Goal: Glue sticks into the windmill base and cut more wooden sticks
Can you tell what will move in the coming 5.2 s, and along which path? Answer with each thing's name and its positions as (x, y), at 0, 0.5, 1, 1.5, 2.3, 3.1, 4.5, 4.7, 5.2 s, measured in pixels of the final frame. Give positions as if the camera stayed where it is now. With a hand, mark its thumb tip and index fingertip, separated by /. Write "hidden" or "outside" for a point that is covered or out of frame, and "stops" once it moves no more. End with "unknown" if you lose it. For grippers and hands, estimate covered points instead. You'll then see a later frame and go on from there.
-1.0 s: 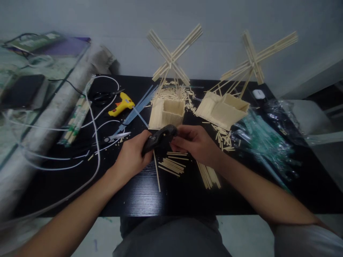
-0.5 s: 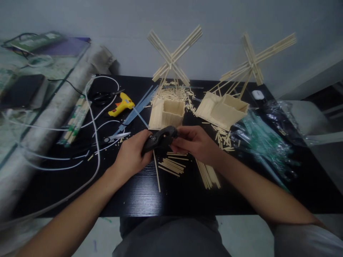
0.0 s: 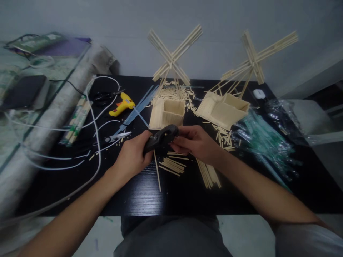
black cutting shears: (160, 138) (159, 139) (161, 138) (151, 129) (151, 129) (152, 132) (157, 134) (150, 130) (138, 129)
long wooden stick: hidden hidden hidden (182, 147) (201, 141) (191, 113) (136, 169) (162, 112) (157, 126)
long wooden stick: (157, 170) (157, 170) (157, 170) (157, 170) (157, 170) (149, 172) (135, 184) (152, 128) (155, 129)
left hand: (148, 147)/(151, 146) (149, 146)/(154, 142) (149, 146)/(152, 145) (156, 138)/(151, 144) (151, 141)/(149, 141) (153, 144)/(147, 147) (164, 149)/(153, 153) (163, 141)/(156, 147) (157, 139)/(154, 134)
right hand: (170, 139)/(171, 145) (170, 139)/(170, 147) (169, 140)/(169, 149) (168, 139)/(166, 145) (176, 125)/(172, 127) (169, 138)/(167, 136) (162, 158)/(154, 160) (162, 144)/(161, 142) (158, 150)/(158, 145)

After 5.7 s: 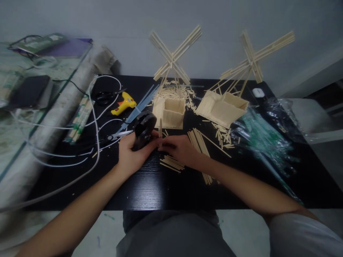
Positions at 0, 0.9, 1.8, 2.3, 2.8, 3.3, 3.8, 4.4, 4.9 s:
black cutting shears: (143, 132) (135, 125) (136, 126) (137, 126) (136, 127) (137, 130) (137, 131) (138, 136) (137, 133)

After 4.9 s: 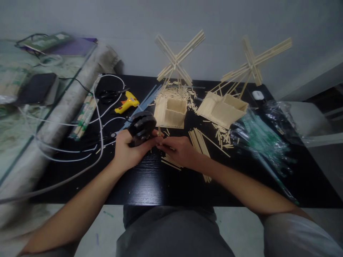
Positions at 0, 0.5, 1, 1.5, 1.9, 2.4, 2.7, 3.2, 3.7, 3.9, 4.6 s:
black cutting shears: (141, 131) (143, 130) (141, 123) (141, 126) (141, 129) (143, 130) (134, 124) (139, 132) (143, 136) stops
left hand: (160, 140)/(156, 137) (161, 140)/(157, 136) (160, 137)/(157, 135) (160, 136)/(157, 135) (161, 139)/(155, 138) (161, 139)/(157, 137) (150, 135)/(151, 131) (124, 138)/(130, 120) (118, 136)/(128, 128) (117, 135)/(126, 130) (119, 133)/(127, 132)
right hand: (158, 147)/(158, 149) (159, 147)/(158, 149) (158, 147)/(158, 148) (158, 147)/(156, 146) (158, 145)/(157, 141) (158, 144)/(158, 142) (158, 145)/(156, 143) (158, 145)/(157, 143) (160, 143)/(161, 147) stops

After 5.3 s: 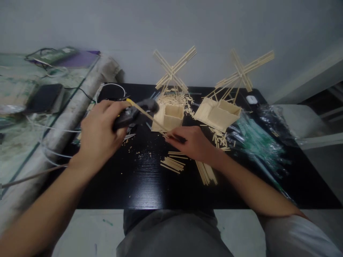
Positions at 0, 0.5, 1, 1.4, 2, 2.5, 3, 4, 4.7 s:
black cutting shears: (134, 114) (153, 127) (156, 131) (155, 132) (156, 135) (156, 136) (156, 138) (153, 144) (156, 136)
long wooden stick: (150, 117) (181, 153) (176, 139) (172, 135) (172, 136) (171, 138) (171, 141) (173, 156) (170, 136)
left hand: (125, 120)/(130, 108) (148, 131)/(147, 139) (153, 136)/(148, 140) (154, 137)/(146, 143) (154, 140)/(146, 144) (153, 143)/(146, 145) (153, 144)/(145, 147) (150, 150)/(151, 146) (154, 141)/(149, 143)
right hand: (167, 140)/(168, 141) (172, 146)/(171, 147) (168, 132)/(166, 134) (166, 132)/(164, 133) (167, 133)/(167, 142) (168, 136)/(168, 146) (168, 138)/(170, 147) (167, 147)/(169, 157) (166, 133)/(168, 143)

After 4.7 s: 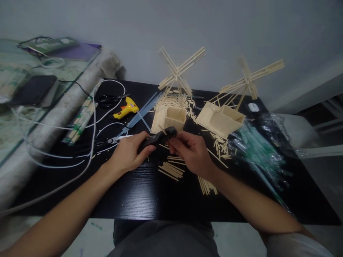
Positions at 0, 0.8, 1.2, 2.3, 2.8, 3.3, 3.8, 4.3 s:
long wooden stick: (172, 141) (176, 149) (179, 155) hidden hidden hidden hidden hidden
left hand: (153, 145)/(148, 146) (153, 147)/(144, 150) (152, 143)/(142, 149) (153, 145)/(147, 134) (154, 143)/(146, 133) (155, 143)/(147, 136) (154, 143)/(147, 134) (153, 141)/(147, 142)
right hand: (169, 137)/(170, 149) (169, 140)/(169, 149) (168, 138)/(166, 147) (166, 141)/(170, 140) (167, 142)/(171, 141) (168, 140)/(172, 142) (166, 141)/(170, 140) (167, 139)/(169, 141)

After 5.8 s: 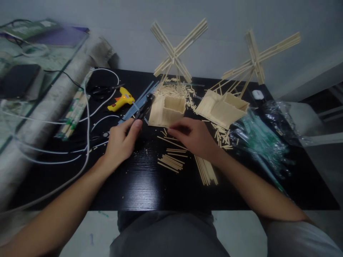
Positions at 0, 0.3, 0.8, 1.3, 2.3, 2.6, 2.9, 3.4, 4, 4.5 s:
black cutting shears: (141, 112) (147, 117) (142, 113) (165, 105) (160, 119) (153, 114) (151, 119) (152, 121) (151, 116) (147, 114)
short wooden stick piece: (167, 131) (166, 138) (166, 128) (168, 124) (170, 130) (170, 129) (168, 133) stops
left hand: (140, 122)/(138, 136) (145, 125)/(140, 137) (149, 125)/(147, 130) (169, 124)/(166, 120) (168, 130)/(165, 127) (170, 129)/(164, 126) (168, 130)/(164, 127) (169, 132)/(164, 126) (170, 128)/(168, 125) (169, 127)/(164, 126)
right hand: (166, 132)/(168, 132) (167, 141)/(168, 141) (169, 132)/(164, 133) (166, 129)/(162, 126) (164, 134)/(168, 138) (163, 137)/(167, 140) (162, 140)/(165, 143) stops

